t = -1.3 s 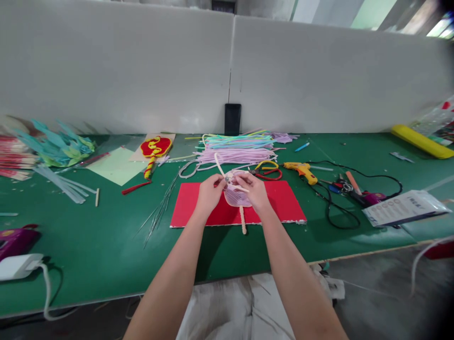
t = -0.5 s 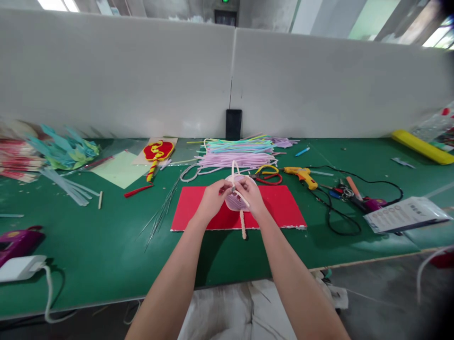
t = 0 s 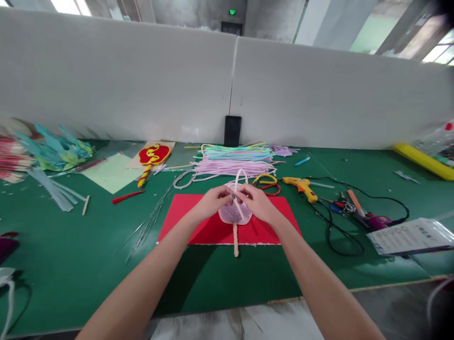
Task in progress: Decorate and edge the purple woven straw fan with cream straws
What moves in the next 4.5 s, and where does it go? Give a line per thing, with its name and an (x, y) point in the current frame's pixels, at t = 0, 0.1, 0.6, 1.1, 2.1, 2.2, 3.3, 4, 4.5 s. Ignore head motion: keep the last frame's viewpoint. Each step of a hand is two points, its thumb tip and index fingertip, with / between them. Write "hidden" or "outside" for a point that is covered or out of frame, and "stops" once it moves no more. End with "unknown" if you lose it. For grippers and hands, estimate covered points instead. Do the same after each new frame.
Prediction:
cream pipe cleaner straw: (237, 180) (241, 175) (247, 177) (248, 183) (248, 179) (248, 179) (242, 180) (244, 180) (247, 181)
left hand: (234, 197)/(235, 200) (237, 192)/(237, 197) (242, 190)/(243, 197) (241, 192)/(238, 200) (238, 198)/(242, 203) (238, 200)/(241, 205) (236, 192)/(238, 190) (233, 190)/(233, 190) (233, 185)/(234, 189)
right hand: (238, 194)/(238, 198) (241, 189)/(241, 194) (245, 186)/(247, 196) (244, 190)/(245, 199) (242, 193)/(243, 201) (242, 194)/(242, 201) (239, 195)/(242, 203) (238, 194)/(237, 200) (239, 192)/(237, 197)

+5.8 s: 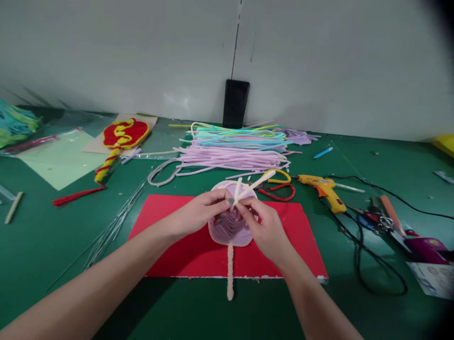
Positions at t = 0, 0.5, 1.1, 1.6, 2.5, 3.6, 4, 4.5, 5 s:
cream pipe cleaner straw: (252, 187) (252, 188) (249, 185) (251, 185) (252, 187) (243, 178) (234, 176) (233, 174) (238, 173)
left hand: (233, 202)/(237, 210) (236, 201)/(236, 212) (234, 202)/(236, 212) (238, 204)/(238, 211) (235, 208)/(239, 218) (229, 198)/(232, 199) (232, 197)/(228, 200) (229, 199)/(228, 204) (231, 196)/(228, 193)

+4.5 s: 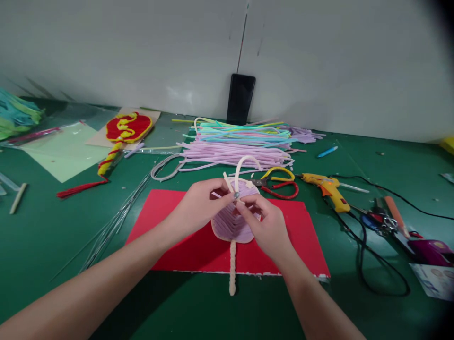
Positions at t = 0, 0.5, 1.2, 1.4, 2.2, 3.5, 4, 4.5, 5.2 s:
cream pipe cleaner straw: (238, 170) (243, 169) (239, 172) (239, 172) (243, 174) (251, 182) (251, 184) (253, 186) (249, 191)
left hand: (233, 196)/(232, 200) (235, 192)/(232, 189) (228, 198)/(236, 198) (229, 196)/(236, 199) (233, 199)/(236, 200) (231, 194)/(233, 196) (230, 196)/(233, 197) (229, 198)/(234, 200) (231, 206)/(231, 211)
right hand: (239, 205)/(238, 207) (242, 203)/(240, 208) (242, 205)/(241, 211) (242, 205)/(240, 212) (241, 205)/(240, 208) (237, 202)/(237, 203) (237, 202)/(237, 206) (235, 207)/(236, 212) (233, 219)/(235, 224)

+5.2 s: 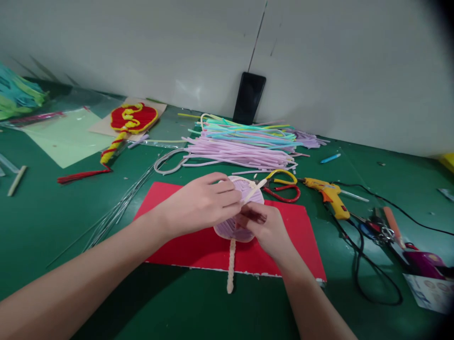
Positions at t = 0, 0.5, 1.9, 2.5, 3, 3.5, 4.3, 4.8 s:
cream pipe cleaner straw: (254, 191) (260, 185) (265, 201) (268, 199) (267, 199) (266, 200) stops
left hand: (236, 204)/(234, 209) (235, 201)/(237, 200) (236, 192)/(238, 199) (241, 200)/(243, 205) (239, 195)/(239, 200) (237, 198)/(238, 200) (233, 184)/(239, 194) (241, 198)/(245, 205)
right hand: (236, 217)/(238, 223) (239, 206)/(240, 212) (243, 205)/(240, 204) (249, 198)/(248, 197) (255, 193)/(246, 196) (252, 195)/(247, 196) (257, 192)/(252, 194) (253, 196)/(251, 198)

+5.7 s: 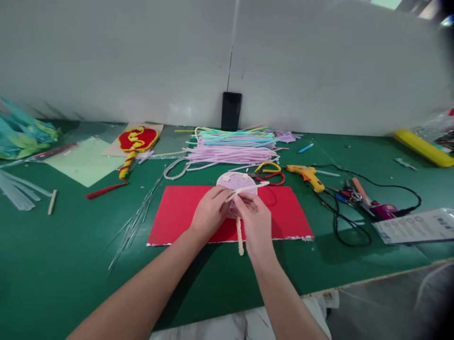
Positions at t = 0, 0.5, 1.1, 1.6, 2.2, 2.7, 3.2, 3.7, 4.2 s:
cream pipe cleaner straw: (248, 188) (243, 181) (241, 181) (243, 182) (242, 181) (249, 186) (248, 190) (248, 189) (255, 190)
left hand: (231, 197)/(236, 195) (227, 194)/(233, 196) (224, 193)/(230, 197) (227, 193)/(230, 199) (226, 191)/(228, 200) (230, 195)/(228, 204) (229, 193)/(231, 197) (229, 194)/(231, 199) (230, 198)/(231, 202)
right hand: (237, 196)/(239, 194) (234, 192)/(236, 190) (236, 198)/(224, 191) (239, 199)/(229, 191) (239, 197)/(229, 194) (236, 193)/(236, 191) (236, 192)/(235, 192) stops

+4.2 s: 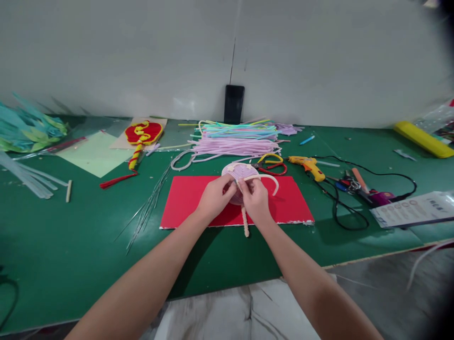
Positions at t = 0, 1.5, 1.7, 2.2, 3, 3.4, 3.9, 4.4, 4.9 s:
cream pipe cleaner straw: (259, 177) (260, 172) (260, 174) (262, 174) (260, 173) (259, 173) (260, 173) (251, 162) (258, 162)
left hand: (235, 184)/(236, 189) (236, 183)/(239, 187) (236, 184)/(238, 189) (234, 186)/(233, 189) (235, 186)/(236, 187) (236, 186)/(236, 188) (235, 186)/(236, 189) (233, 169)/(234, 174) (244, 171)/(242, 170)
right hand: (241, 181)/(240, 183) (243, 179)/(243, 182) (242, 180)/(242, 180) (240, 182)/(241, 183) (242, 180)/(242, 181) (242, 180)/(242, 181) (241, 180)/(241, 181) (252, 160)/(247, 168) (260, 160)/(255, 165)

